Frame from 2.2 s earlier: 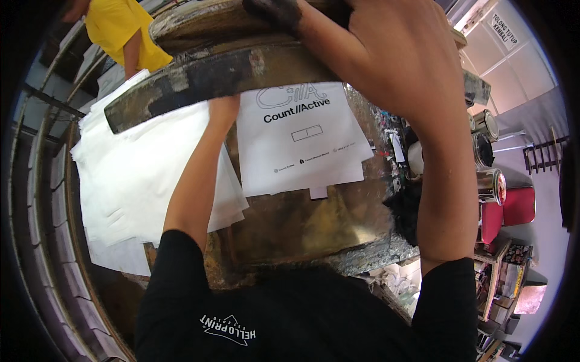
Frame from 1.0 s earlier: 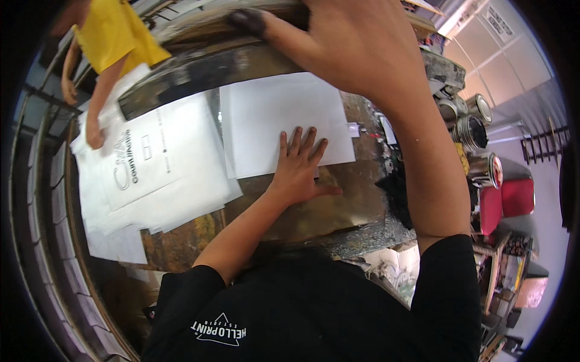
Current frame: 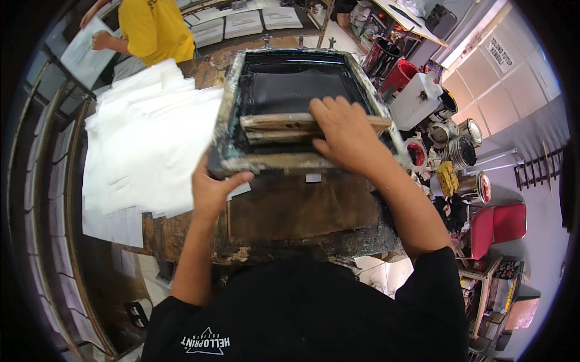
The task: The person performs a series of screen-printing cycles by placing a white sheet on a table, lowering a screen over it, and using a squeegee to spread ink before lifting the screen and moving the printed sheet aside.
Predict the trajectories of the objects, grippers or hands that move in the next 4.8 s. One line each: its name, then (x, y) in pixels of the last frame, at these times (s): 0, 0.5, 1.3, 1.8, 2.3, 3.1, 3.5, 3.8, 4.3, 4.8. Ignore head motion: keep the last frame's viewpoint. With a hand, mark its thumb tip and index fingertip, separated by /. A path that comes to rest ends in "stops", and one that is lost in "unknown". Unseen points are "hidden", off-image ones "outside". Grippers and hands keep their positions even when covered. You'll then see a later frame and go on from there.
wooden screen-printing frame: (304, 104) (298, 122) (301, 119) (294, 92) (289, 42) (284, 55) (290, 63) (301, 52) (302, 54) (301, 115)
wooden squeegee: (313, 127) (307, 153) (304, 98) (319, 85) (305, 16) (317, 26) (313, 34) (285, 31) (312, 31) (309, 108)
white sheet: hidden hidden hidden (297, 145) (299, 134) (150, 142) (148, 148) stops
white sheet: hidden hidden hidden hidden hidden hidden (249, 132) (298, 129) (302, 123) (302, 123)
left hand: (247, 175)/(216, 142) (259, 206)/(229, 175) (256, 206)/(222, 173) (221, 135)/(173, 114) (263, 82)/(258, 78) (142, 166)/(127, 170) (313, 200)/(295, 155) (351, 201)/(341, 156) (337, 177)/(320, 131) (260, 207)/(224, 172)
right hand: (316, 137)/(317, 112) (318, 153)/(310, 144) (314, 108)/(306, 87) (315, 94)/(330, 74) outside/(337, 15) (318, 34)/(333, 14) (297, 22)/(336, 37) (290, 16)/(337, 37) (297, 31)/(326, 22) (310, 116)/(307, 98)

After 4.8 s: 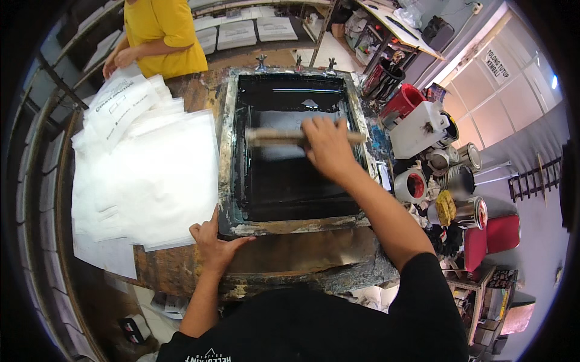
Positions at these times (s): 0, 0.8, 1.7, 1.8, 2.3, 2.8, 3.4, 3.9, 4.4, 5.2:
wooden screen-printing frame: (297, 145) (293, 154) (303, 129) (299, 127) (303, 84) (279, 99) (280, 104) (305, 99) (293, 97) (297, 152)
wooden squeegee: (306, 138) (300, 140) (322, 145) (322, 113) (307, 51) (320, 63) (323, 69) (318, 64) (312, 145) (307, 200)
white sheet: (300, 159) (300, 159) (300, 159) (300, 159) (294, 165) (163, 163) (139, 164) (139, 164) hidden hidden
white sheet: hidden hidden hidden hidden hidden hidden (191, 186) (295, 161) (302, 156) hidden
left hand: (255, 242)/(216, 206) (252, 245)/(219, 214) (184, 202)/(163, 160) (197, 143)/(186, 125) (238, 110)/(233, 102) (105, 186)/(109, 192) (264, 232)/(236, 187) (352, 226)/(346, 170) (329, 247)/(317, 195) (252, 237)/(220, 206)
right hand: (308, 146)/(306, 128) (302, 145)/(298, 133) (307, 157)/(333, 143) (309, 124)/(340, 111) (303, 36)/(360, 54) (312, 69)/(342, 53) (302, 64)/(352, 77) (312, 53)/(360, 70) (306, 41)/(360, 73) (314, 200)/(309, 189)

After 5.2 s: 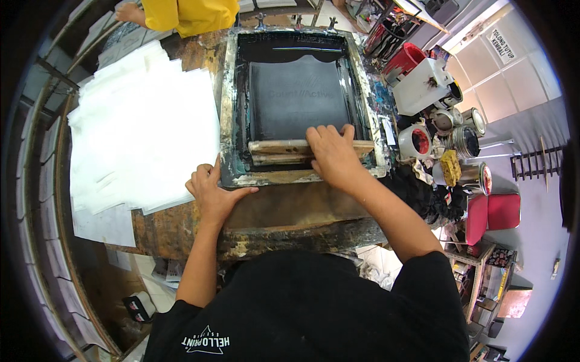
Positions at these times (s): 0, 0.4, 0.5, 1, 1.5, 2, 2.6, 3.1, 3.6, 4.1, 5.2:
wooden screen-printing frame: (299, 104) (296, 106) (294, 106) (299, 106) (294, 64) (300, 15) (283, 43) (285, 32) (282, 17) (302, 34) (294, 107)
wooden squeegee: (310, 150) (302, 92) (298, 66) (308, 107) (325, 37) (325, 23) (325, 8) outside outside (327, 5) (300, 77)
white sheet: hidden hidden hidden hidden (304, 115) (300, 107) (171, 121) (132, 119) (132, 119) (132, 119) hidden
white sheet: hidden hidden hidden hidden hidden hidden hidden (197, 133) (300, 120) (315, 105) (315, 105)
left hand: (253, 193)/(219, 161) (254, 202)/(217, 165) (253, 204)/(216, 169) (252, 195)/(212, 157) (198, 91)/(186, 77) (253, 56)/(248, 54) (102, 154)/(102, 163) (277, 193)/(254, 142) (363, 191)/(349, 141) (293, 127)/(255, 88) (252, 200)/(218, 167)
right hand: (317, 150)/(312, 138) (308, 93)/(302, 83) (302, 67)/(296, 56) (312, 114)/(306, 91) (315, 45)/(347, 29) outside/(363, 4) (319, 4)/(353, 11) (317, 1)/(352, 5) outside/(359, 6) (305, 5)/(338, 1) (302, 83)/(298, 69)

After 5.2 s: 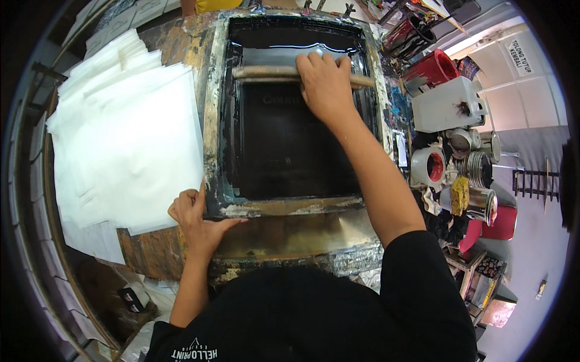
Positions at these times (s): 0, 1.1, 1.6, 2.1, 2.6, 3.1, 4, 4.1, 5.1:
wooden screen-printing frame: (295, 113) (327, 98) (334, 10) (277, 77) (318, 43) (334, 31) (295, 111) (294, 111) (319, 108)
wooden squeegee: (304, 76) (381, 54) outside (372, 25) outside (317, 63) (307, 105) (305, 85) (378, 61)
white sheet: (332, 178) (332, 178) (276, 125) (95, 134) (95, 134) (95, 134) (95, 134) (95, 134) hidden
white sheet: hidden hidden hidden hidden (308, 131) (312, 125) hidden hidden (323, 192)
left hand: (243, 221)/(204, 185) (197, 87)/(185, 70) (182, 79)/(179, 74) (185, 206)/(156, 175) (351, 211)/(342, 150) (354, 216)/(352, 154) (243, 223)/(203, 181) (244, 225)/(203, 181) (188, 104)/(171, 83)
right hand: (307, 83)/(303, 67) (334, 59)/(399, 37) outside/(441, 13) (363, 33)/outside outside/(424, 24) outside/(437, 12) (315, 110)/(308, 95) (312, 89)/(305, 73) (355, 73)/(405, 44)

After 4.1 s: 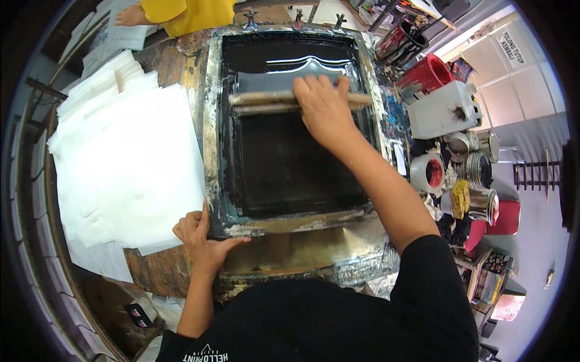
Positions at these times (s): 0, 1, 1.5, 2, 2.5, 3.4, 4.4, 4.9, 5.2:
wooden screen-printing frame: (292, 127) (313, 141) (323, 43) (276, 104) (281, 84) (276, 107) (260, 103) (276, 110) (303, 107)
wooden squeegee: (301, 101) (369, 90) outside (368, 43) (386, 15) (368, 47) (375, 52) (369, 51) (382, 44)
white sheet: hidden (321, 217) (303, 141) (143, 183) (49, 122) stops
white sheet: hidden hidden hidden hidden (163, 239) (156, 241) (118, 246) (122, 208) (227, 165)
left hand: (248, 242)/(206, 201) (187, 129)/(169, 107) (227, 71)/(221, 68) (85, 196)/(89, 200) (273, 241)/(239, 189) (211, 217)/(191, 195) (254, 262)/(227, 218) (212, 239)/(179, 192) (292, 219)/(266, 160)
right hand: (308, 105)/(300, 90) (346, 104)/(396, 67) outside/(416, 13) (366, 54)/(405, 8) (361, 21)/(420, 38) (357, 38)/(408, 70) outside/(400, 53) (353, 42)/(404, 71) (350, 12)/(410, 58)

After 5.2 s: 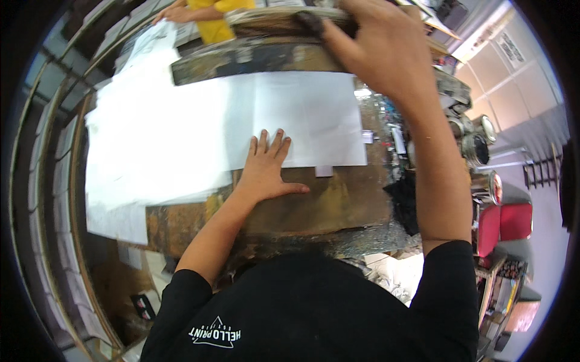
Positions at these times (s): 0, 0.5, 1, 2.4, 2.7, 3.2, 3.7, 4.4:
wooden screen-printing frame: (299, 54) (323, 26) (308, 37) (306, 115) (310, 111) (309, 79) (293, 34) (289, 44)
wooden squeegee: (331, 23) outside (332, 10) (315, 119) (320, 153) (332, 82) (312, 0) (335, 18)
white sheet: (254, 122) (315, 111) (313, 113) (313, 113) (313, 113) (313, 113) (309, 126) (154, 129)
left hand: (304, 190)/(284, 139) (355, 196)/(339, 145) (304, 139)/(267, 101) (263, 206)/(233, 171) (263, 197)/(233, 164) (212, 132)/(182, 106) (261, 68)/(258, 59) (116, 161)/(103, 167)
right hand: (311, 11)/(352, 29) outside/(354, 11) (313, 8)/(345, 9) (319, 119)/(314, 106) (324, 160)/(321, 148) (318, 96)/(342, 76) outside/(360, 7) (330, 26)/(351, 11)

